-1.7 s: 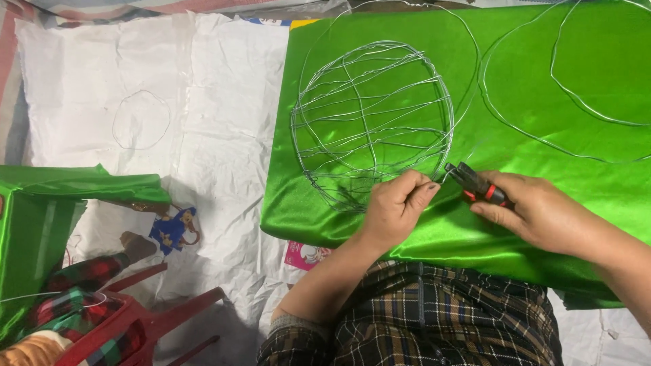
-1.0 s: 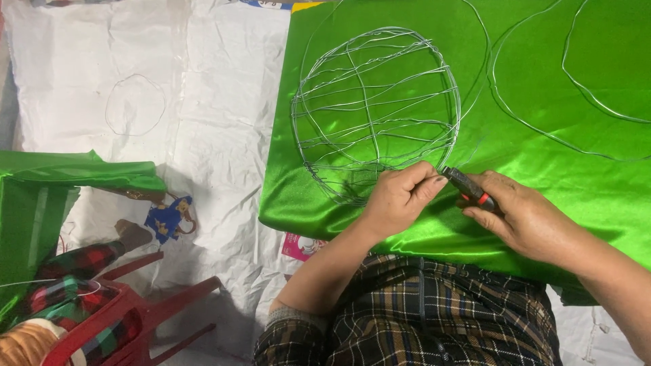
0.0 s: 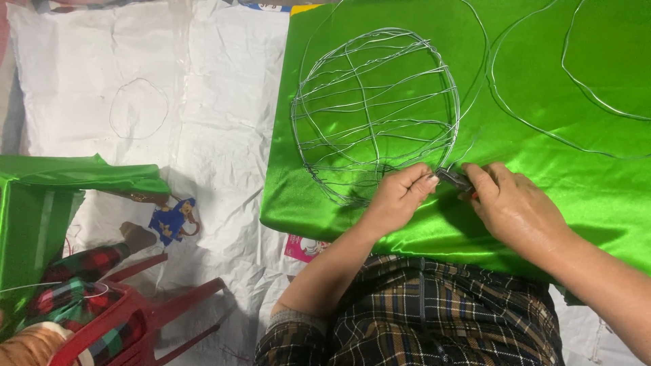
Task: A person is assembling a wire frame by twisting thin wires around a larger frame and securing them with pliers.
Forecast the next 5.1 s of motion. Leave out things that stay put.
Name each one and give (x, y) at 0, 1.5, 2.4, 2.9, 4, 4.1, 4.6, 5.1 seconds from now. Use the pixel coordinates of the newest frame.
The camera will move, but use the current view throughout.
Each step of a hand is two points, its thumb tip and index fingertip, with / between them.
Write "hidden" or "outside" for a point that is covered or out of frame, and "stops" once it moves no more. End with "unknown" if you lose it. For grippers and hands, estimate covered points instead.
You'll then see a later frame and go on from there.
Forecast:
red and black pliers: (470, 189) (473, 186) (490, 177) (491, 178) (476, 184) (476, 184) (494, 175) (484, 176)
long thin wire strand: (433, 176) (442, 176) (441, 176) (439, 179) (427, 179) (426, 179) (419, 184) (420, 182)
left hand: (433, 181)/(431, 193) (441, 181)/(437, 186) (440, 184)/(453, 170) (442, 184)/(454, 166) (425, 181)/(443, 161) (421, 183)/(442, 162) (418, 187)/(436, 162) (423, 188)/(439, 164)
right hand: (470, 201)/(469, 164) (475, 200)/(469, 162) (476, 195)/(474, 153) (475, 196)/(476, 153) (470, 201)/(465, 167) (473, 203)/(468, 168) (483, 193)/(488, 180) (475, 191)/(478, 177)

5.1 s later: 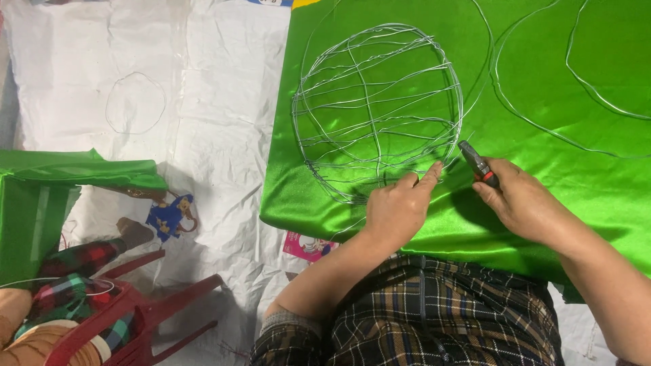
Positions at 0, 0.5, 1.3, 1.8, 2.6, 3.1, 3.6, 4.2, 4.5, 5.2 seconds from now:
red and black pliers: (486, 175) (479, 173) (472, 185) (549, 154) (489, 180) (484, 194) (484, 194) (484, 194) (489, 191) (474, 183)
long thin wire strand: (421, 180) (425, 175) (433, 170) (431, 163) (344, 71) (414, 40) (466, 121) (432, 130) (431, 145) (441, 149)
left hand: (424, 186)/(442, 162) (434, 175)/(436, 169) (436, 181)/(445, 160) (387, 200)/(398, 194) (274, 149)/(291, 150) (397, 56)/(386, 63) (406, 153)/(418, 155) (389, 151)/(399, 145) (399, 163)/(400, 157) (407, 168)/(401, 173)
right hand: (476, 190)/(480, 176) (469, 180)/(460, 166) (459, 192)/(457, 184) (533, 150)/(529, 133) (490, 194)/(494, 177) (522, 168)/(542, 186) (608, 127)/(595, 113) (490, 215)/(505, 184) (494, 213)/(518, 194) (473, 206)/(483, 213)

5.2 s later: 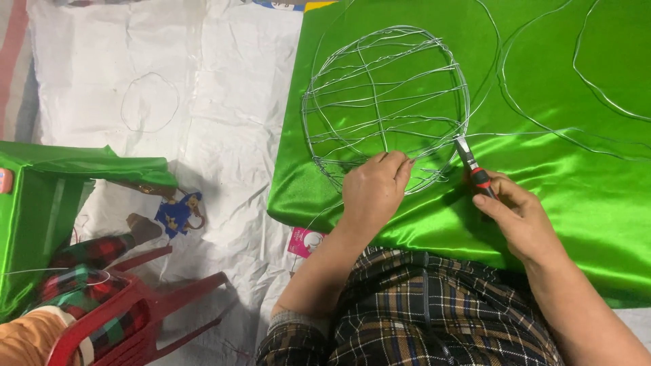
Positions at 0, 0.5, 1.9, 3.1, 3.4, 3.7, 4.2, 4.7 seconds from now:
red and black pliers: (478, 178) (472, 179) (484, 183) (479, 195) (481, 200) (485, 199) (519, 168) (529, 159)
long thin wire strand: (446, 144) (449, 144) (491, 119) (513, 128) (517, 132) (523, 129) (498, 116) (499, 123)
left hand: (411, 161)/(405, 167) (420, 161)/(412, 166) (435, 167)/(445, 150) (432, 184)/(441, 161) (436, 186)/(445, 166) (437, 183)/(445, 162) (371, 187)/(381, 179) (412, 172)/(425, 168)
right hand: (477, 202)/(487, 209) (469, 201)/(477, 208) (486, 208)/(493, 216) (474, 215)/(491, 205) (478, 219)/(480, 205) (483, 218)/(484, 196) (510, 188)/(523, 151) (524, 182)/(511, 166)

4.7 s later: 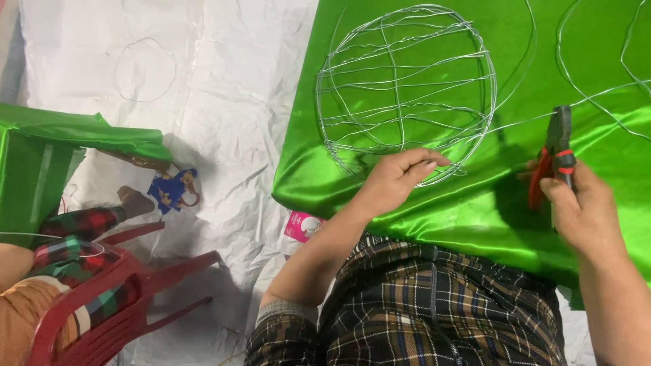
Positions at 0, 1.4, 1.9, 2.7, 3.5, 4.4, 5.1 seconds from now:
red and black pliers: (556, 161) (488, 187) (549, 174) (553, 181) (533, 190) (543, 187) (553, 188)
long thin wire strand: (529, 120) (543, 127) (556, 128) (550, 139) (542, 140) (553, 134) (529, 118)
left hand: (432, 166)/(446, 162) (459, 167)/(468, 167) (426, 176)/(434, 171) (405, 210)/(432, 194) (396, 214)/(422, 186) (407, 207)/(430, 195) (371, 190)/(381, 187)
right hand: (545, 183)/(532, 165) (487, 206)/(490, 168) (543, 196)/(527, 173) (548, 198)/(533, 190) (538, 207)/(518, 191) (539, 204)/(527, 199) unknown

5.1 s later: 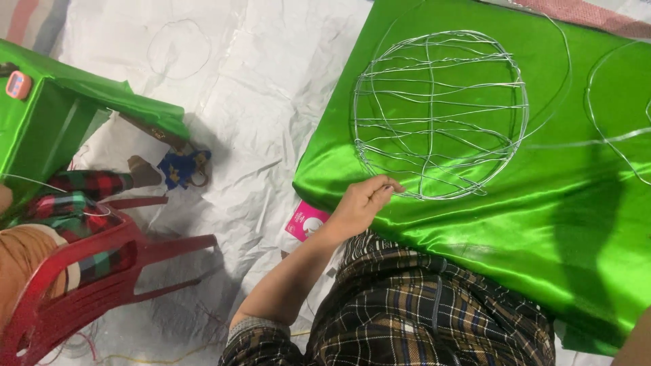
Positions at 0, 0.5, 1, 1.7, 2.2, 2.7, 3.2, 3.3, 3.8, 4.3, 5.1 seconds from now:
red and black pliers: (567, 219) (575, 221) (489, 205) (474, 209) (471, 209) (469, 205) (457, 202) (458, 201) (459, 201) (462, 208) (461, 222)
long thin wire strand: (559, 145) (567, 138) (547, 161) (519, 179) (518, 178) (521, 180) (535, 163) (538, 162) (539, 158) (537, 160) (546, 174)
left hand: (393, 190)/(402, 189) (419, 183)/(422, 185) (398, 187)/(403, 189) (377, 182)/(378, 186) (378, 182)/(380, 186) (378, 180)/(383, 182) (389, 184)/(390, 189) (390, 184)/(391, 188) (392, 181)/(396, 184) (399, 195)/(409, 204) (400, 221)/(411, 234)

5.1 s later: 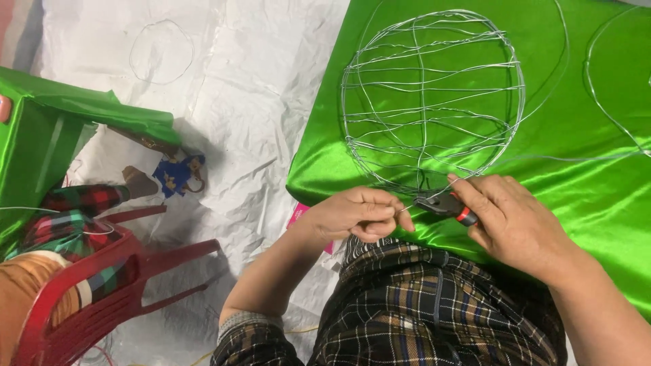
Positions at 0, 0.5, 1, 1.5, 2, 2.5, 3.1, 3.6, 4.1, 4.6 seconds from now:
red and black pliers: (460, 212) (452, 203) (503, 206) (493, 212) (483, 214) (483, 212) (492, 204) (484, 203) (492, 203) (503, 196)
long thin wire strand: (544, 158) (452, 68) (491, 92) (532, 98) (540, 93) (545, 95) (564, 114) (541, 88) (542, 85) (564, 113)
left hand: (396, 218)/(408, 230) (413, 211)/(426, 215) (447, 198)/(464, 196) (446, 208)/(465, 212) (442, 211)/(457, 217) (440, 211)/(456, 219) (436, 212)/(451, 220) (439, 213)/(451, 221) (430, 214)/(445, 214) (451, 216)/(464, 226)
right hand: (470, 221)/(454, 177) (467, 220)/(447, 174) (505, 231)/(496, 188) (496, 235)/(482, 193) (487, 232)/(471, 191) (482, 231)/(472, 190) (486, 222)/(480, 179) (481, 223)/(476, 186) (489, 224)/(484, 184) (498, 216)/(487, 195)

